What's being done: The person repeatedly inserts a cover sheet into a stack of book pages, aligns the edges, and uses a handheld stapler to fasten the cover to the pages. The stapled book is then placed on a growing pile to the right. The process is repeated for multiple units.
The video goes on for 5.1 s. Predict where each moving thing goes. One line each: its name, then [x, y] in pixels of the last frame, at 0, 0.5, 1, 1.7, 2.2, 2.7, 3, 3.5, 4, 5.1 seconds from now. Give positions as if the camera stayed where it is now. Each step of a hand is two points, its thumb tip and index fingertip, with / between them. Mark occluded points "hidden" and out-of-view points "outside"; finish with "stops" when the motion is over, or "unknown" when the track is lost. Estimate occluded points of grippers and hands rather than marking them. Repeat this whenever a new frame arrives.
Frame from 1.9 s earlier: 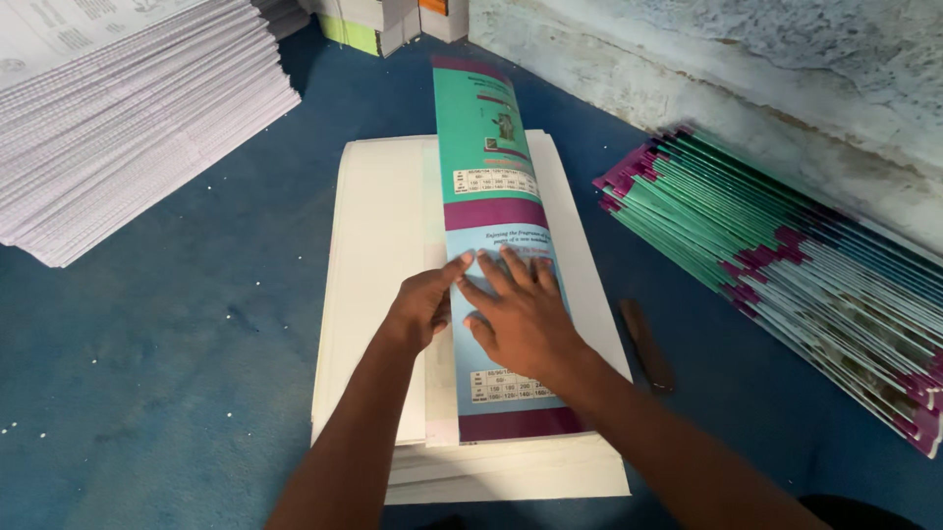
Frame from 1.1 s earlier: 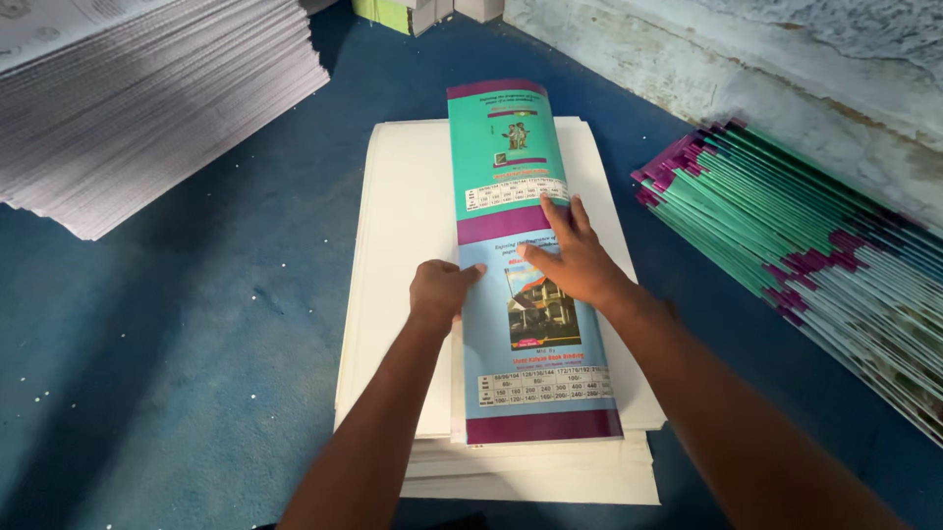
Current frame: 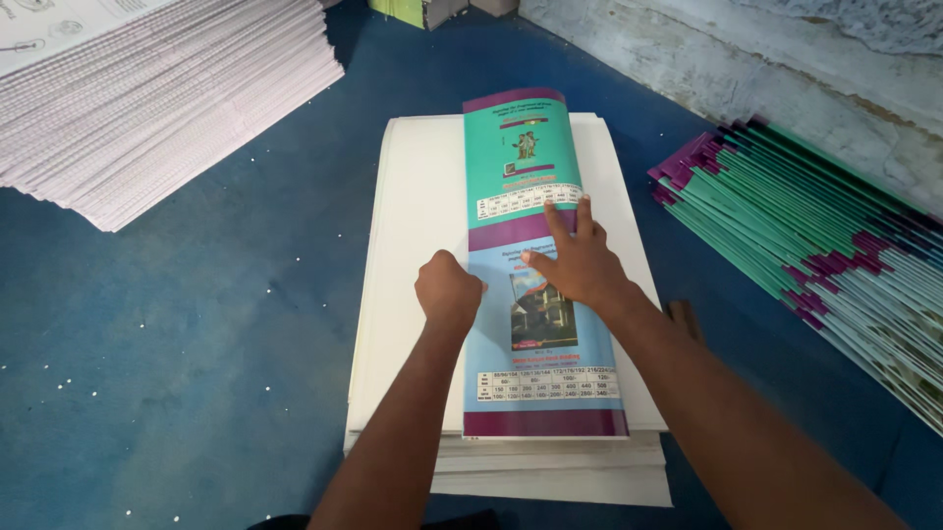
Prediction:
green, blue and purple cover sheet: [532, 246] [531, 249] [528, 255] [521, 251] [521, 245] [519, 242] [518, 248] [519, 255] [522, 269] [534, 304]
brown wooden creasing stick: [687, 325] [687, 325] [687, 325] [687, 325] [687, 325] [702, 282] [622, 277] [600, 284] [584, 222] [568, 155]
left hand: [483, 286]/[459, 278] [472, 279]/[474, 264] [486, 297]/[486, 278] [499, 316]/[509, 276] [523, 324]/[508, 271] [521, 326]/[510, 256] [519, 331]/[511, 255] [519, 343]/[511, 266] [524, 356]/[512, 274] [541, 399]/[522, 306]
right hand: [524, 260]/[550, 204] [522, 266]/[548, 211] [521, 275]/[546, 225] [536, 287]/[550, 243] [667, 313]/[681, 294] [674, 296]/[675, 288] [597, 295]/[569, 270] [588, 313]/[565, 286] [579, 251]/[565, 225] [581, 177]/[579, 150]

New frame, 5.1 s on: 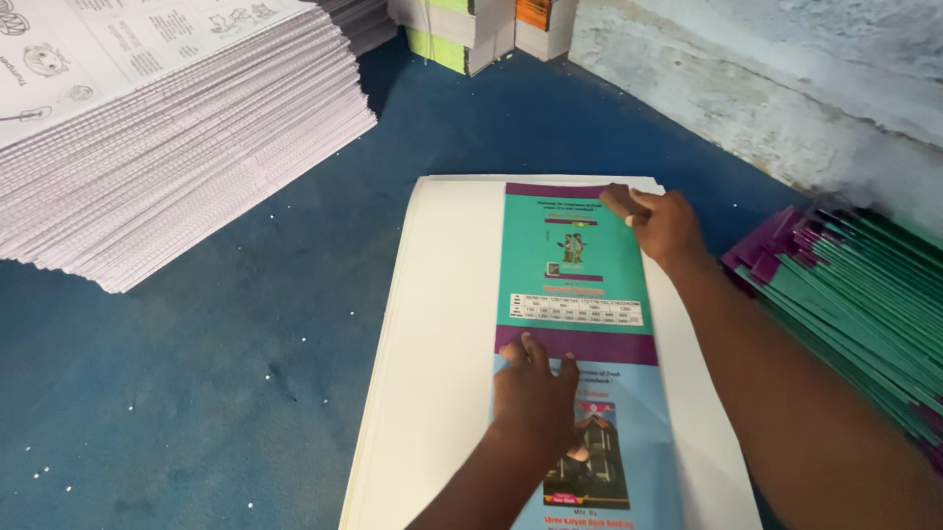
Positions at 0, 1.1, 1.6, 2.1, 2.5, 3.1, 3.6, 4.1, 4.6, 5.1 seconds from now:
green, blue and purple cover sheet: [578, 349] [579, 326] [569, 304] [569, 292] [567, 288] [568, 282] [568, 290] [581, 309] [609, 320] [674, 279]
brown wooden creasing stick: [631, 212] [639, 251] [644, 322] [662, 386] [675, 448] [689, 473] [747, 403] [758, 434] [788, 465] [788, 465]
left hand: [582, 455]/[564, 350] [584, 408]/[562, 322] [576, 376]/[555, 295] [572, 363]/[551, 285] [571, 352]/[549, 280] [565, 344]/[548, 278] [563, 351]/[543, 287] [578, 370]/[553, 307] [609, 376]/[580, 315] [570, 339]/[536, 307]
right hand: [632, 214]/[631, 186] [630, 256]/[628, 227] [633, 322]/[620, 288] [643, 379]/[619, 349] [652, 435]/[624, 401] [666, 457]/[636, 426] [715, 369]/[711, 353] [706, 355]/[715, 334] [643, 332]/[670, 329] [715, 267]/[714, 254]

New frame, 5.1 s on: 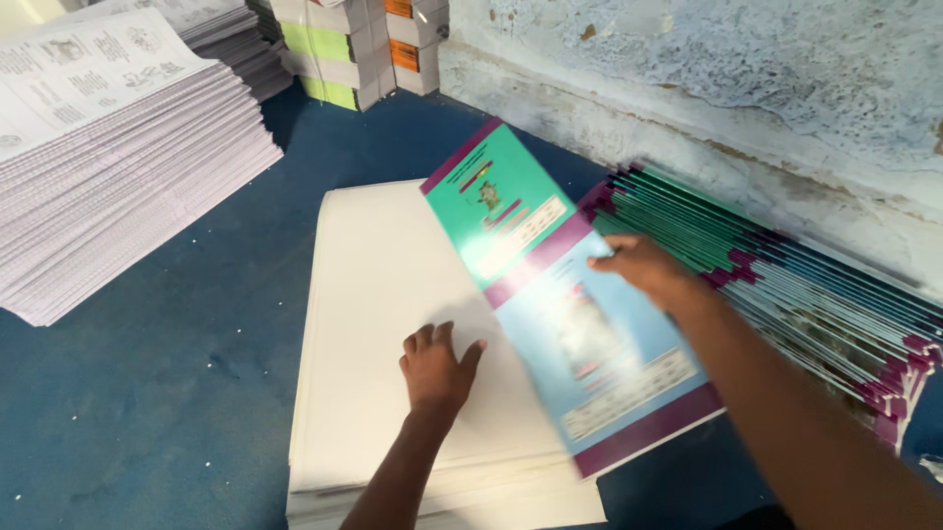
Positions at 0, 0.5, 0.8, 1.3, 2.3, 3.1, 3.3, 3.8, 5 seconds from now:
green, blue and purple cover sheet: [548, 277] [748, 161] [770, 198] [779, 246] [751, 220] stops
green, blue and purple cover sheet: [420, 309] [420, 309] [420, 309] [420, 309] [420, 309] [441, 305] [448, 309] [468, 319] [439, 294]
left hand: [482, 349]/[448, 325] [475, 367]/[440, 341] [466, 375]/[429, 346] [453, 385]/[417, 356] [379, 390]/[360, 353] [348, 369]/[301, 356] [337, 366]/[306, 358] [378, 382]/[362, 361] [440, 334]/[438, 345]
right hand: [591, 264]/[590, 254] [781, 153]/[773, 139] [818, 213]/[797, 204] [825, 275]/[805, 265] [563, 346]/[584, 346] [567, 329]/[576, 304] [580, 331]/[577, 313] [583, 339]/[585, 291] [460, 378]/[455, 356]

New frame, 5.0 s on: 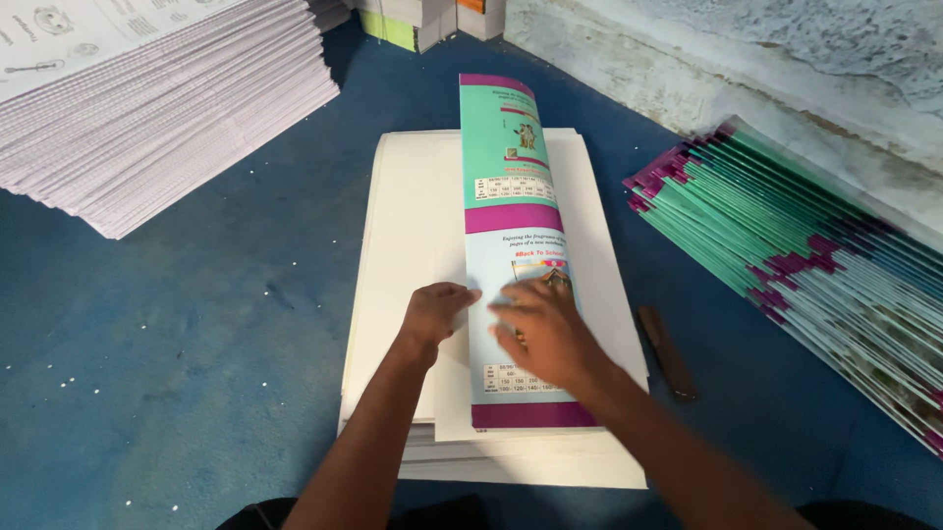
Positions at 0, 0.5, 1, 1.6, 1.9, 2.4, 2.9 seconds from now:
green, blue and purple cover sheet: [516, 240] [506, 248] [502, 257] [500, 258] [497, 259] [497, 260] [496, 266]
left hand: [478, 291]/[474, 301] [460, 300]/[452, 306] [461, 314]/[432, 305] [455, 315]/[433, 301] [451, 315]/[432, 299] [444, 304]/[451, 278] [487, 341]/[463, 301]
right hand: [496, 335]/[492, 313] [508, 282]/[528, 228] [496, 296]/[515, 238] [491, 298]/[511, 239] [489, 298]/[509, 240] [511, 279]/[523, 234] [506, 299]/[520, 258]

